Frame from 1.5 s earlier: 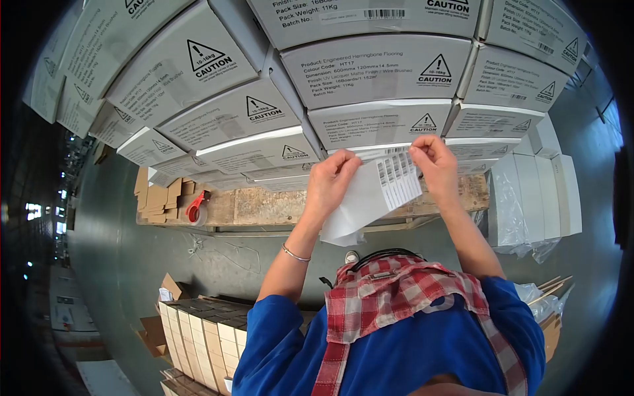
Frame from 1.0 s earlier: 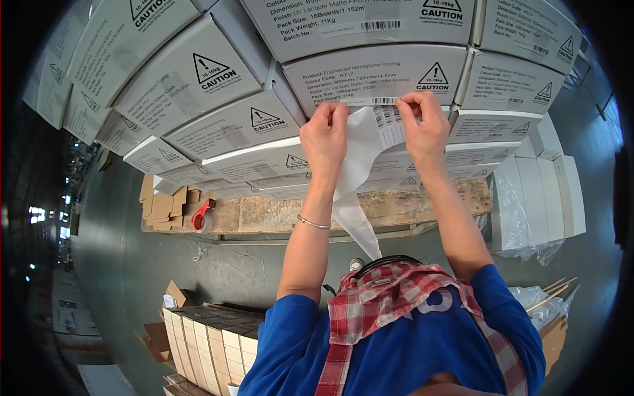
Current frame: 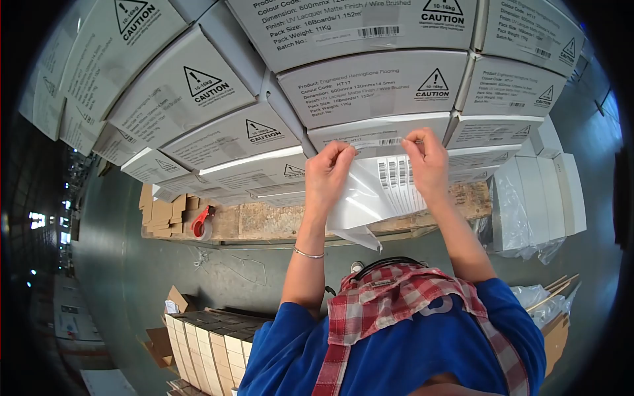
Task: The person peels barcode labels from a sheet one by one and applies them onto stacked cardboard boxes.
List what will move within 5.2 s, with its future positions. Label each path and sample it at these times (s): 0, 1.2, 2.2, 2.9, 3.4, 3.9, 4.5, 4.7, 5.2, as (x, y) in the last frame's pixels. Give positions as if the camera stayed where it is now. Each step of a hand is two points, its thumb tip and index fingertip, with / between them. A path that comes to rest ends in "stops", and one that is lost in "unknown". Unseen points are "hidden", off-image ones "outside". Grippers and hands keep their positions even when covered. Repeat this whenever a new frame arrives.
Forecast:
white label backing sheet: (369, 193) (367, 156) (369, 226) (377, 248) (385, 245) (373, 244) (369, 240) (370, 239) (365, 211)
barcode label strip: (378, 142) (370, 107) stops
barcode label strip: hidden hidden hidden (395, 249) (392, 181) (376, 194) (381, 190) (379, 189) (376, 158)
left hand: (348, 150)/(351, 153) (337, 115)/(335, 124) (371, 185)/(368, 182) (375, 214)/(378, 216) (379, 231)/(377, 228) (360, 205)/(364, 211) (366, 204)/(367, 206) (364, 202)/(365, 204) (356, 165)/(358, 169)
right hand: (403, 145)/(410, 144) (402, 105)/(410, 104) (397, 214)/(393, 205) (404, 224)/(405, 218) (412, 173)/(412, 171) (399, 193)/(399, 191) (401, 188)/(403, 186) (401, 187)/(402, 186) (400, 160)/(403, 156)

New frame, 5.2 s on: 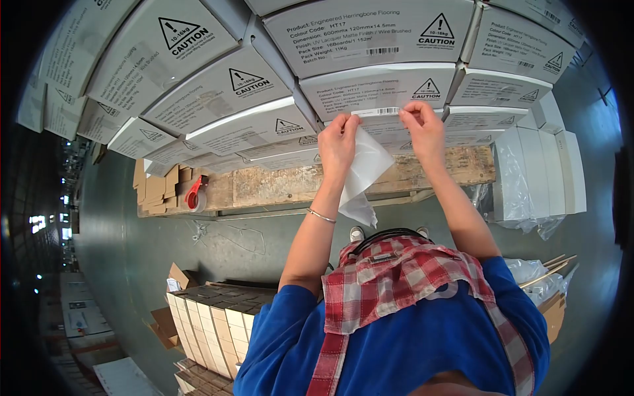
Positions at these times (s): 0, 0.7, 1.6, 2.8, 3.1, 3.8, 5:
white label backing sheet: (365, 168) (368, 161) (366, 188) (342, 216) (369, 211) (368, 189) (365, 187)
barcode label strip: hidden hidden hidden (383, 155) (381, 165) (376, 142) (379, 139)
left hand: (354, 119)/(356, 124) (352, 112)/(353, 118) (374, 146)/(378, 140) (353, 189)/(355, 181) (364, 181)/(365, 182) (361, 147)/(366, 156) (365, 146)/(367, 152)
right hand: (402, 114)/(405, 110) (400, 107)/(406, 108) (402, 147)/(395, 138) (408, 155)/(410, 153) (407, 164)/(408, 161) (396, 141)/(400, 141) (395, 146)/(395, 141)

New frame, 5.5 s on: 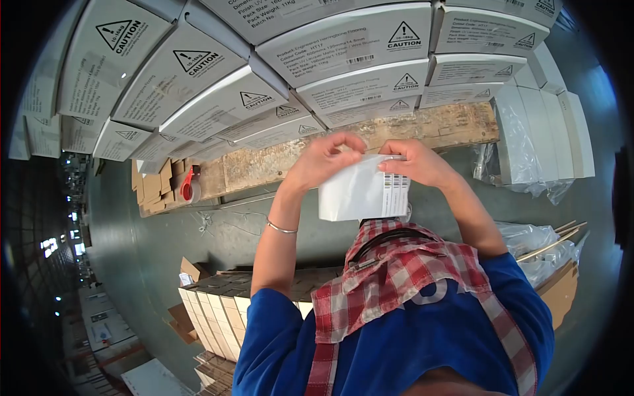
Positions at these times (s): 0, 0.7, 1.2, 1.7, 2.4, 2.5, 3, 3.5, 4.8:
white label backing sheet: (362, 190) (366, 214) (353, 192) (368, 188) (362, 149) (362, 149) (362, 149) (362, 147) (338, 219)
barcode label strip: (386, 191) (377, 226) (364, 134) (367, 148) (355, 115) (355, 114) (358, 112) (358, 110) (126, 307)
left hand: (357, 148)/(361, 149) (359, 185)/(371, 180) (355, 167)/(354, 165) (356, 162)/(355, 167) (349, 125)/(348, 128) (349, 125)/(348, 128) (349, 123)/(348, 128) (347, 123)/(346, 127) (321, 188)/(324, 179)
right hand: (381, 167)/(377, 164) (387, 186)/(386, 180) (398, 131)/(401, 128) (392, 150)/(393, 145) (379, 119)/(384, 117) stops

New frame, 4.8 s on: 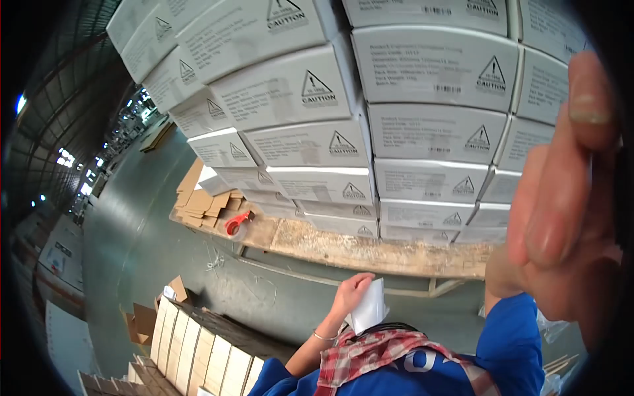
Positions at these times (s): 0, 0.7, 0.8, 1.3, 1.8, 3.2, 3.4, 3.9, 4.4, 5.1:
white label backing sheet: (369, 305) (276, 284) (264, 284) (254, 279) (252, 227) (184, 140) (178, 107) (179, 57) (174, 28) (178, 19)
barcode label strip: hidden hidden hidden hidden hidden (157, 79) (143, 30) outside outside outside
barcode label strip: hidden hidden hidden hidden hidden (204, 117) (196, 68) (199, 14) outside outside
left hand: (366, 277)/(370, 272) (268, 258)/(275, 254) (256, 264)/(263, 260) (252, 253)/(257, 246) (251, 196)/(260, 187) (183, 104)/(191, 99) (169, 61)/(172, 65) (170, 12)/(168, 5) outside outside

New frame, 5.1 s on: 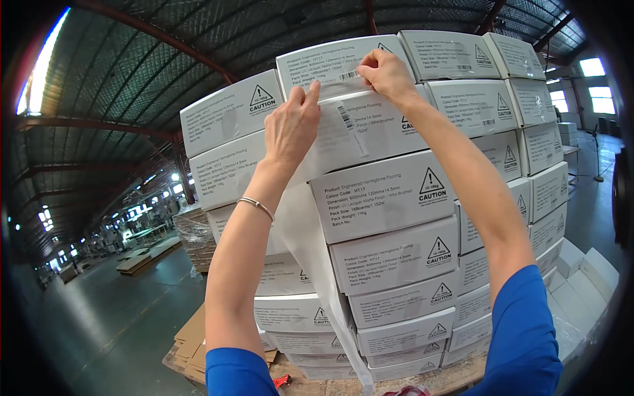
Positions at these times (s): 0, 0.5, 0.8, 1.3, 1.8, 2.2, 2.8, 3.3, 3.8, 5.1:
white label backing sheet: (317, 158) (319, 155) (320, 156) (319, 160) (342, 270) (343, 310) (340, 304) (326, 279) (331, 258) (331, 236)
barcode label strip: (351, 128) (353, 122) (352, 122) (352, 125) (393, 261) (390, 302) (391, 288) (364, 159) (365, 145) (368, 145)
left hand: (314, 107)/(315, 87) (318, 101)/(315, 88) (318, 99)/(317, 87) (323, 105)/(318, 94) (356, 224)/(365, 219) (361, 272)/(374, 266) (363, 265)/(366, 264) (343, 232)/(340, 230) (337, 204)/(340, 202) (331, 188)/(327, 188)
right hand: (359, 69)/(362, 70) (359, 67)/(366, 68) (358, 69)/(365, 68) (384, 69)/(380, 57) (370, 231)/(349, 205) (381, 273)/(365, 264) (392, 258)/(394, 253) (385, 144)/(388, 148) (384, 134)/(388, 135) (414, 125)/(419, 114)

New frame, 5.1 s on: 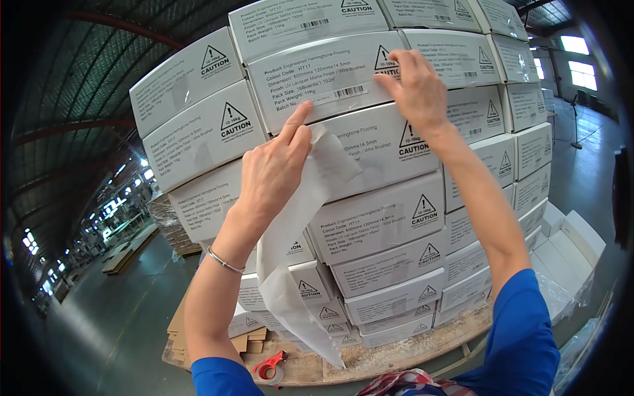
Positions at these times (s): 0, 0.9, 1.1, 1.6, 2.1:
white label backing sheet: (302, 203) (298, 380) (365, 391) outside outside
left hand: (297, 148)/(292, 148) (229, 328)/(228, 322) (361, 370)/(352, 355) (327, 380)/(328, 376) outside
right hand: (389, 73)/(394, 61) (345, 357)/(339, 344) (349, 358)/(343, 346) (363, 382)/(346, 387) outside

